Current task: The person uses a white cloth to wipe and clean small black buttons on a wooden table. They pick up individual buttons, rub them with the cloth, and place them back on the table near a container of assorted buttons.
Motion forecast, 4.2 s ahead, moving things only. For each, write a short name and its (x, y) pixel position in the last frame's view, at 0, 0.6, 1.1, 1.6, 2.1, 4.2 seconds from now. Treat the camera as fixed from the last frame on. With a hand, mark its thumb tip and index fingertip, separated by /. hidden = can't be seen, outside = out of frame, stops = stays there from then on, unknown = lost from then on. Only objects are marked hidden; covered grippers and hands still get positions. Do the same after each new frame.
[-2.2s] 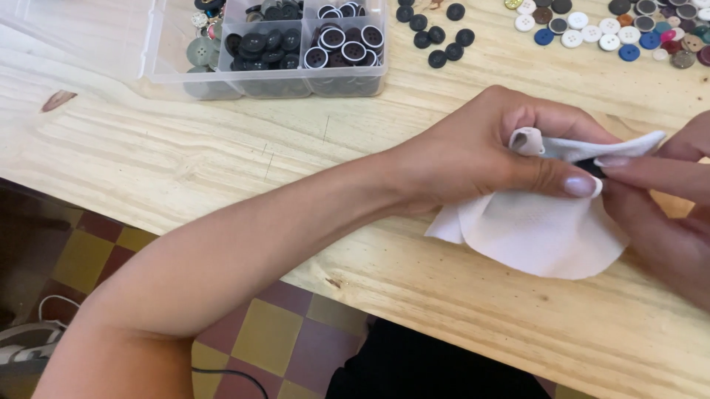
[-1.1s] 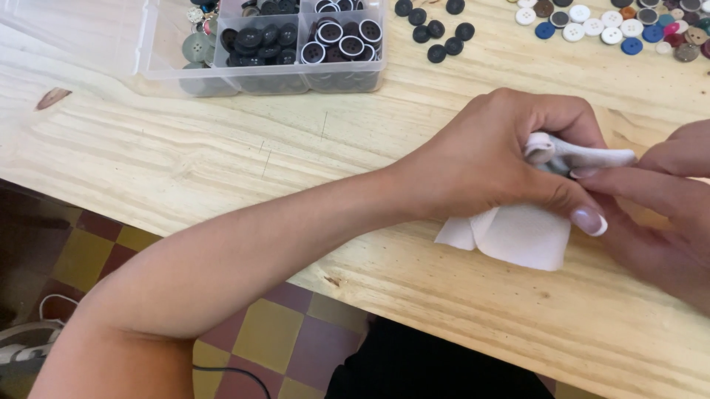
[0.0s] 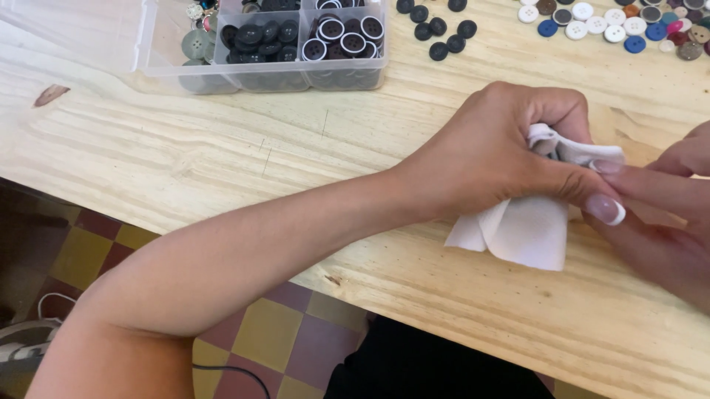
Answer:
white cloth: (530, 219) (531, 226) (533, 221) (543, 164) (553, 232) (525, 251)
small black button: (581, 171) (579, 169) (600, 153) (625, 135) outside hidden
left hand: (617, 215)/(586, 177) (606, 217)/(625, 183) (607, 207)/(630, 173) (530, 108)/(567, 81) (533, 219)/(569, 195) (545, 217)/(552, 197)
right hand: (585, 186)/(605, 174) (600, 170)/(597, 171) (599, 165)/(600, 163) (636, 128)/(621, 116) outside (666, 51)/(659, 28)

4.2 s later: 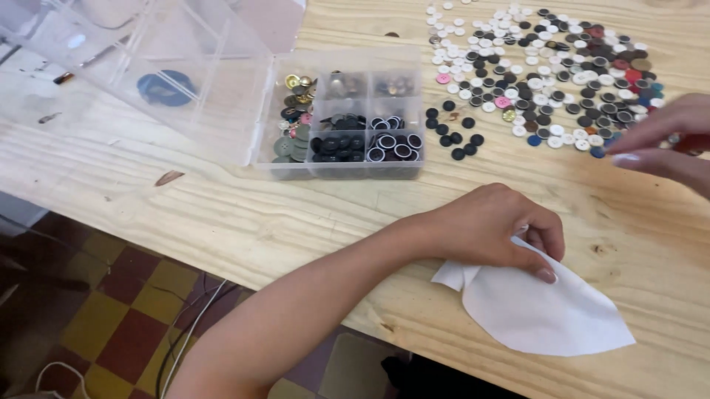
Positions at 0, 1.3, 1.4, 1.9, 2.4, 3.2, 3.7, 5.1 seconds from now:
white cloth: (538, 308) (534, 273) (542, 276) outside outside outside outside (557, 253)
left hand: (550, 279)/(554, 264) (559, 240)/(565, 219) (554, 268)/(561, 231) outside outside outside outside (591, 189)/(577, 201)
right hand: (618, 159)/(610, 145) (558, 257)/(571, 259) (578, 256)/(587, 256) outside outside outside outside (563, 218)/(559, 215)

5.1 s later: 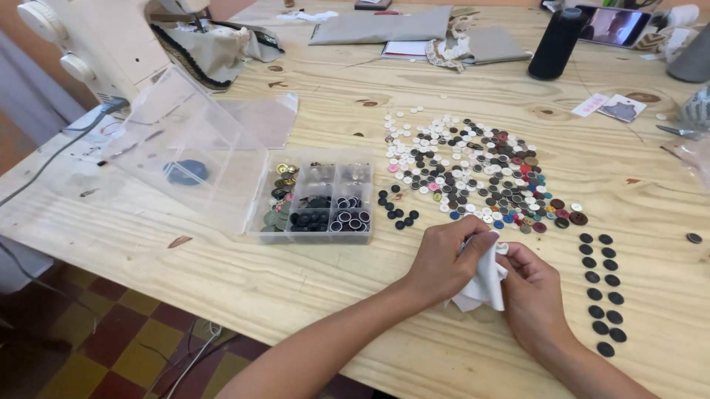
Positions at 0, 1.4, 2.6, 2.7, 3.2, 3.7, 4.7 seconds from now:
white cloth: (484, 283) (505, 265) (496, 269) (492, 274) (472, 290) (475, 294) (480, 309)
left hand: (492, 233)/(489, 243) (507, 215)/(513, 234) (497, 219)/(506, 240) (495, 223)/(504, 244) (479, 235)/(488, 252) (483, 244)/(491, 261) (487, 246)/(493, 261)
right hand: (492, 258)/(488, 256) (509, 254)/(502, 251) (502, 258)/(496, 247) (501, 262)/(496, 251) (493, 283)/(482, 270) (496, 287)/(483, 276) (500, 299)/(494, 299)

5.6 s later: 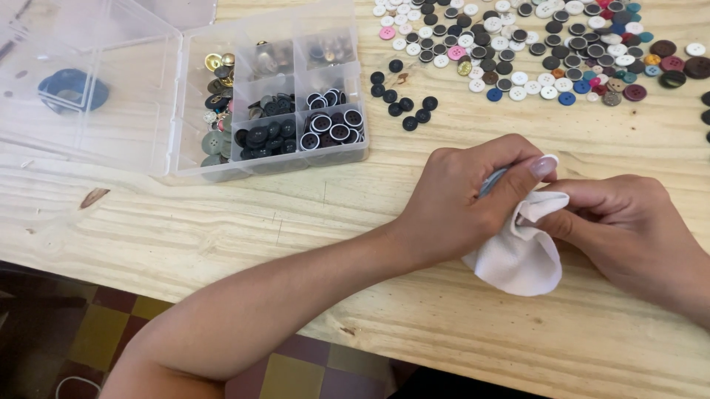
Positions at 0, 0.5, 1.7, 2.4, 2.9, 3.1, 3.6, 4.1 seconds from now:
white cloth: (521, 246) (518, 241) (552, 223) (545, 239) (548, 234) (548, 236) (535, 218) (523, 235)
left hand: (544, 165)/(548, 181) (540, 164)/(542, 177) (553, 186)/(564, 163) (526, 180)/(552, 164) (534, 192)/(550, 195) (525, 200)/(536, 206) (540, 194)/(520, 193) (537, 177)/(523, 200)
right hand: (536, 217)/(518, 209) (542, 205)/(517, 210) (577, 194)/(549, 168) (558, 183)/(543, 202) (542, 199)/(539, 218) (540, 217)/(551, 219) (557, 187)/(557, 190) (561, 180)/(556, 184)

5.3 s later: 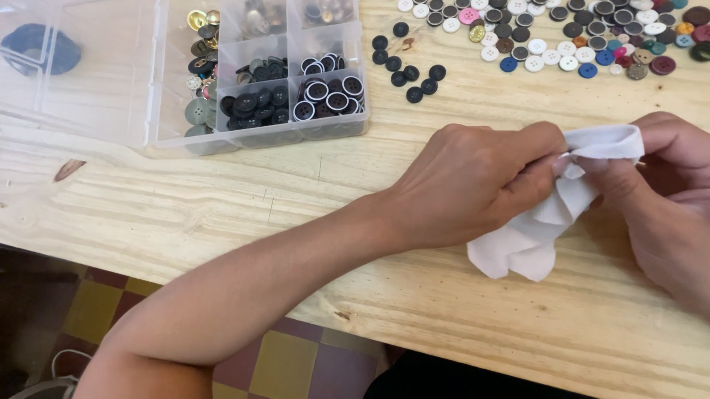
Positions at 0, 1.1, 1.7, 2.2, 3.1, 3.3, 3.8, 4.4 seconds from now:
white cloth: (549, 211) (554, 210) (555, 201) (558, 192) (572, 181) (568, 193) (570, 200) (576, 190)
small black button: hidden hidden (566, 160) (558, 159) (566, 135) (569, 136) (576, 138) (585, 141)
left hand: (555, 165)/(543, 171) (554, 175)/(534, 181) (567, 179)/(555, 184) (544, 166)/(569, 153) (544, 146)/(548, 148) (547, 159)/(550, 161) (549, 169)/(547, 172) (570, 153)/(573, 157)
right hand: (592, 155)/(604, 151) (586, 151)/(595, 146) (590, 156)/(591, 134) (586, 166)/(605, 145) (608, 144)/(603, 141) (584, 155)/(585, 144) (585, 166)/(581, 151) (605, 157)/(610, 149)

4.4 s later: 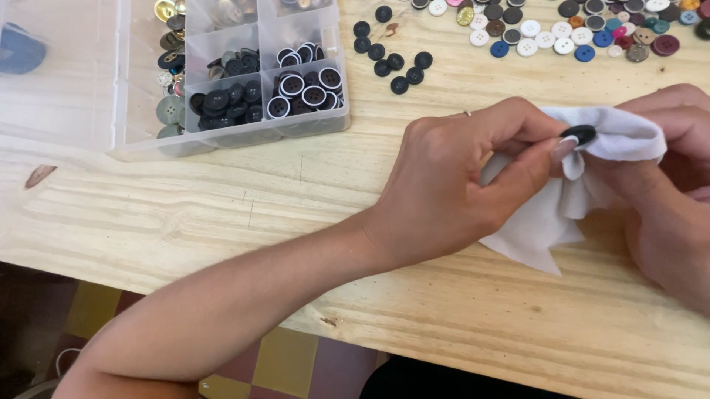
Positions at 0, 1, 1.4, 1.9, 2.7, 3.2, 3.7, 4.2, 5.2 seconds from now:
white cloth: (571, 183) (565, 137) (557, 133) (562, 140) (562, 130) (563, 124) (561, 147) (566, 149) (569, 137)
left hand: (562, 149)/(565, 152) (540, 150)/(534, 167) (538, 149)/(542, 162) (536, 152)/(545, 155) (552, 164)/(548, 171) (548, 151)/(548, 160) (543, 161)/(546, 150) (558, 178)/(553, 172) (532, 151)/(528, 159)
right hand: (601, 147)/(607, 139) (626, 134)/(617, 138) (581, 138)/(580, 129) (570, 163)/(577, 142) (593, 145)/(592, 130) (592, 139)/(591, 130) (577, 153)/(570, 141) (588, 146)/(575, 149) (589, 143)/(579, 132)

